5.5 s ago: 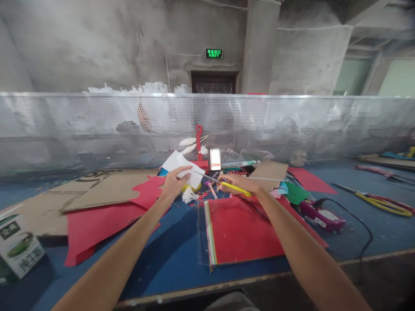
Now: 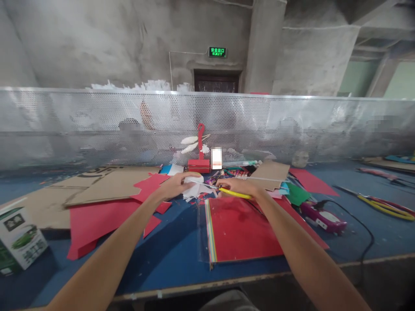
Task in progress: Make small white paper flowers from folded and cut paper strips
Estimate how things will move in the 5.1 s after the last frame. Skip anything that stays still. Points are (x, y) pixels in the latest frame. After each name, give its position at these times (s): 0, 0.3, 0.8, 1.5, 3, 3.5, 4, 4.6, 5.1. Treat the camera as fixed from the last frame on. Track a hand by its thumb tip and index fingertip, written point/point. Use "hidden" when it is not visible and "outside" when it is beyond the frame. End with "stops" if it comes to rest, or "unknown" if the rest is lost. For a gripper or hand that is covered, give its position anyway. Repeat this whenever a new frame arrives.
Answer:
yellow and red handled scissors: (226, 191) (228, 190) (226, 192) (241, 186) (258, 193) stops
white paper sheet: (195, 182) (194, 183) (195, 185) (193, 180) (183, 182) (158, 196) (149, 198) stops
white paper strip: hidden hidden hidden (202, 190) (220, 172) (222, 181) (215, 183) (209, 188) (208, 188)
left hand: (196, 184)/(201, 177) (193, 183)/(198, 179) (197, 189)/(200, 183) (194, 185)/(198, 177) (175, 176)/(177, 162) (156, 179)/(160, 182) (157, 177)/(165, 172) (206, 186)/(200, 189) (203, 183)/(202, 187)
right hand: (218, 196)/(216, 191) (220, 194)/(218, 192) (219, 198)/(216, 193) (233, 193)/(228, 187) (217, 171)/(219, 170) (216, 172)/(218, 174) (212, 180)/(214, 176) (208, 182)/(210, 182) (208, 182)/(210, 181)

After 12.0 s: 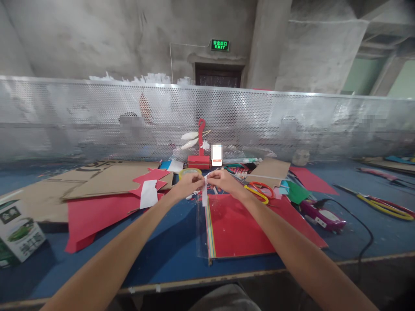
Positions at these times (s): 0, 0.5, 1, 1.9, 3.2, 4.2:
white paper strip: (205, 189) (206, 189) (207, 182) (197, 179) (198, 181) (201, 188)
white paper strip: hidden hidden hidden (211, 179) (231, 199) (231, 199)
left hand: (205, 181)/(204, 185) (207, 181)/(205, 184) (206, 179)/(200, 181) (194, 177)/(194, 177) (201, 179)/(197, 183) (207, 190)/(205, 187)
right hand: (207, 181)/(206, 183) (207, 180)/(205, 182) (209, 179)/(209, 180) (214, 176)/(214, 176) (219, 185)/(220, 179) (206, 188)/(206, 188)

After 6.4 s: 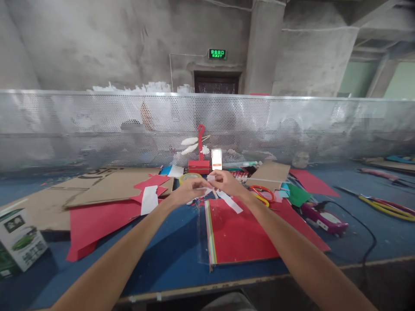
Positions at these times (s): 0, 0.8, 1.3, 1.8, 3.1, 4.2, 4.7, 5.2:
white paper strip: (208, 186) (204, 183) (202, 189) (202, 189) (206, 195) (205, 191) (209, 190) (204, 189)
left hand: (208, 192)/(213, 190) (206, 182)/(205, 182) (202, 182)/(205, 179) (200, 183)/(203, 182) (198, 191)/(207, 187) (204, 189)/(204, 192) stops
right hand: (209, 183)/(209, 181) (206, 187)/(204, 176) (207, 187)/(205, 179) (207, 190)/(204, 183) (207, 192)/(206, 194) (204, 193)/(204, 187) (206, 196)/(204, 191) (204, 189)/(204, 187)

